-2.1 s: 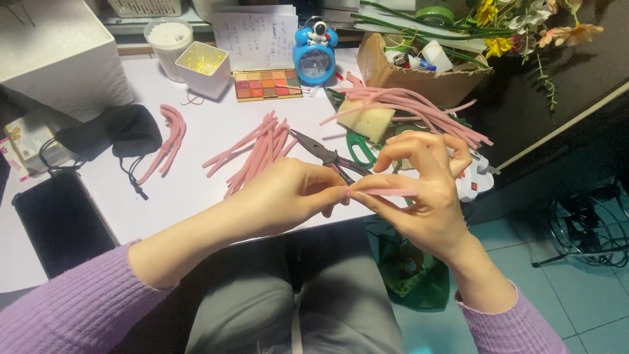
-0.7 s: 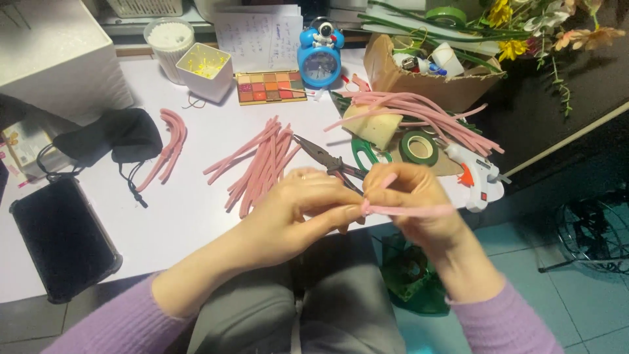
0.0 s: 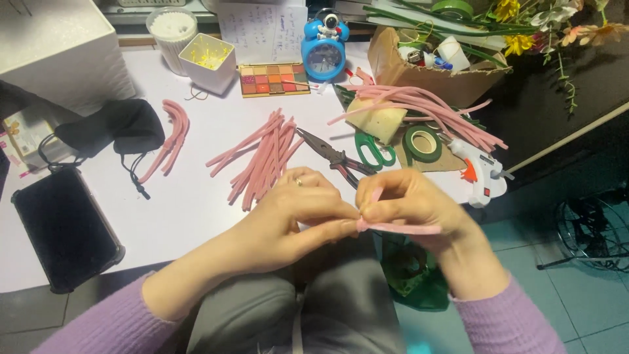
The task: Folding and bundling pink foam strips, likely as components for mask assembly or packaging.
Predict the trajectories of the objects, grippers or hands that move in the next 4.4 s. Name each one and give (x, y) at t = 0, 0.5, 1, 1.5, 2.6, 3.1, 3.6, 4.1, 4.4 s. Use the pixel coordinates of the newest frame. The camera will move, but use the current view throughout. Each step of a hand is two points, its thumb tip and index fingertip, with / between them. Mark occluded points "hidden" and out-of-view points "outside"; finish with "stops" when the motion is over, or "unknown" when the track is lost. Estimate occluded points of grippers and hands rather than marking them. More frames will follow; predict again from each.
pink pipe-cleaner petal with stem: (364, 224) (337, 201) (343, 220) (334, 205) (334, 217) (330, 210) (341, 180) (333, 194) (337, 196)
left hand: (353, 229)/(357, 235) (332, 203)/(329, 213) (331, 222)/(346, 227) (324, 203)/(318, 212) (325, 212)/(315, 218) (316, 204)/(317, 208) (314, 190)/(308, 188) (333, 199)/(333, 213) (338, 200)/(345, 212)
right hand: (364, 217)/(373, 217) (342, 213)/(341, 209) (350, 216)/(351, 230) (341, 212)/(340, 205) (343, 215)/(347, 213) (335, 206)/(342, 215) (355, 198)/(353, 200) (344, 208)/(342, 221) (354, 212)/(339, 213)

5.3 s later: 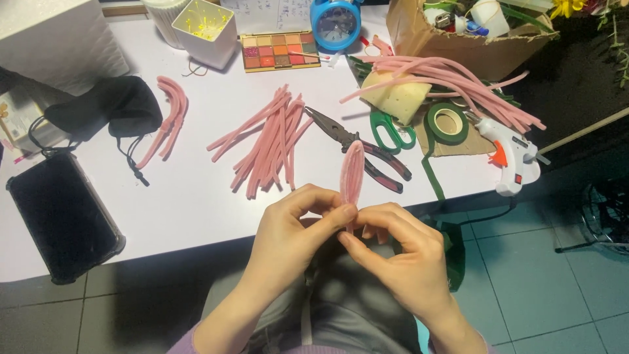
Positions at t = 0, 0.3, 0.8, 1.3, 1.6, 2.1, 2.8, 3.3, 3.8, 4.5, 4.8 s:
pink pipe-cleaner petal with stem: (351, 189) (354, 189) (356, 196) (360, 214) (358, 215) (354, 218) (343, 221) (343, 226) (343, 236) (351, 240) (345, 239)
left hand: (352, 209)/(347, 215) (358, 208)/(350, 218) (356, 211)/(354, 219) (357, 231)/(355, 231) (338, 243)/(347, 230) (343, 243)/(344, 244) (343, 232)/(353, 225) (341, 223)/(341, 225) (334, 217)/(333, 226) (339, 221)/(340, 223) (339, 218)/(342, 222)
right hand: (344, 233)/(352, 228) (352, 230)/(357, 227) (360, 227)/(360, 234) (378, 178)/(376, 176) (386, 168)/(382, 173) (372, 182)/(370, 181) (346, 215)/(348, 217) (348, 218)/(347, 218) (346, 225)/(345, 224) (350, 226)/(347, 223) (351, 227)/(344, 221)

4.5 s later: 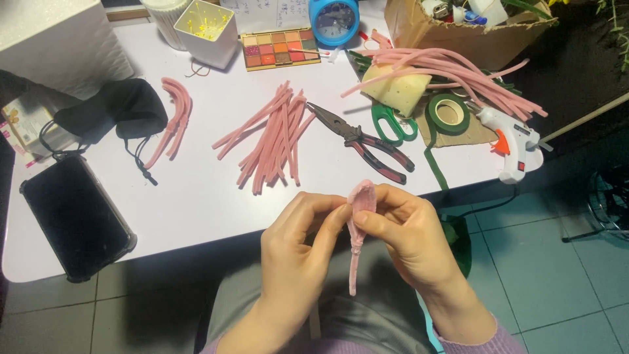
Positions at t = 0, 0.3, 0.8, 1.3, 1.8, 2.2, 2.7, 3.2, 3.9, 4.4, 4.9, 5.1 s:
pink pipe-cleaner petal with stem: (357, 228) (351, 227) (351, 217) (346, 217) (346, 219) (349, 231) (349, 233) (352, 238) (362, 256) (352, 216) (358, 215) (361, 210)
left hand: (345, 210)/(346, 212) (345, 207)/(347, 211) (350, 205)/(350, 208) (353, 204)/(353, 206) (355, 205)/(352, 210) (345, 207)/(349, 207) (350, 212)/(354, 214) (353, 213)/(357, 220) (365, 235)/(363, 238) (362, 219)/(355, 203) (357, 229)/(357, 239) (354, 235)/(356, 236)
right hand: (356, 215)/(352, 213) (357, 216)/(349, 211) (358, 213)/(362, 208) (355, 215)/(353, 211) (358, 211)/(354, 215) (359, 212)/(363, 226) (359, 217)/(363, 232) (363, 221)/(368, 231) (369, 231)/(373, 238) (367, 214)/(370, 182) (356, 204)/(362, 206) (350, 224)/(352, 219)

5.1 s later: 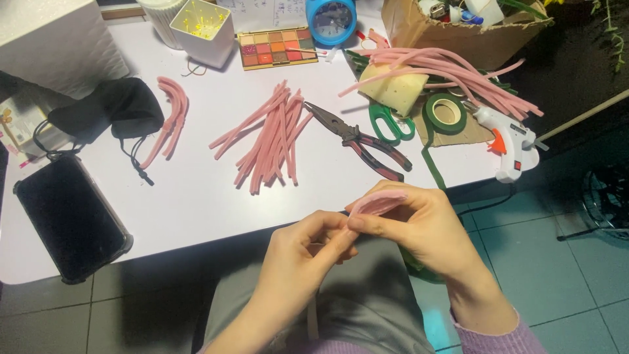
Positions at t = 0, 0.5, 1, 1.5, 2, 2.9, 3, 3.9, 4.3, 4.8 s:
pink pipe-cleaner petal with stem: (360, 209) (358, 207) (364, 220) (363, 211) (362, 206) (372, 215) (368, 211) (343, 204) (268, 144) (197, 125)
left hand: (352, 234)/(354, 236) (354, 228)/(349, 241) (354, 241)/(346, 252) (358, 231)/(355, 239) (353, 231)/(344, 244) (368, 235)/(363, 246) (365, 230)/(362, 240) (339, 214)/(352, 221) (261, 164)/(284, 186) (195, 148)/(197, 140)
right hand: (349, 223)/(350, 218) (358, 203)/(359, 205) (369, 207)/(366, 225) (381, 187)/(381, 198) (349, 212)/(350, 213) (378, 184)/(388, 186) (406, 173)/(391, 180) (426, 160)/(395, 148) (292, 157)/(281, 160) (216, 123)/(207, 116)

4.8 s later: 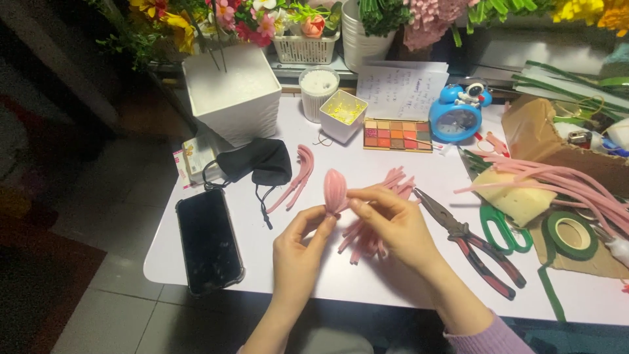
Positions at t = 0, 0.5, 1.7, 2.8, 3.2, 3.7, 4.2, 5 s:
pink pipe-cleaner petal with stem: (334, 199) (292, 166) (296, 175) stops
small bunch of pink pipe-cleaner strips: hidden hidden (402, 171) (383, 198) (383, 195) (387, 186) (386, 186) (384, 164)
left hand: (332, 221)/(332, 212) (282, 181)/(283, 178) (402, 182)/(403, 179) (390, 177)/(389, 181) (391, 177)/(390, 180) (397, 181)/(397, 188) (400, 176)/(404, 181) (380, 157)/(388, 164)
right hand: (355, 205)/(346, 195) (384, 175)/(377, 168) (410, 156)/(404, 152) (377, 197)/(368, 200) (375, 199)/(368, 203) (396, 179)/(391, 177) (390, 179)/(383, 178) (385, 149)/(382, 140)

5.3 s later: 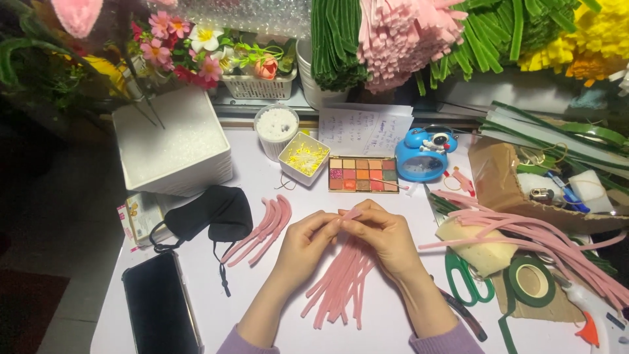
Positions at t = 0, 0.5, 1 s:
small bunch of pink pipe-cleaner strips: (344, 217) (356, 202) (357, 195)
left hand: (340, 221)/(348, 225) (318, 209)/(323, 212) (322, 212)/(327, 226)
right hand: (340, 222)/(340, 219) (401, 192)/(394, 190) (410, 192)/(404, 187)

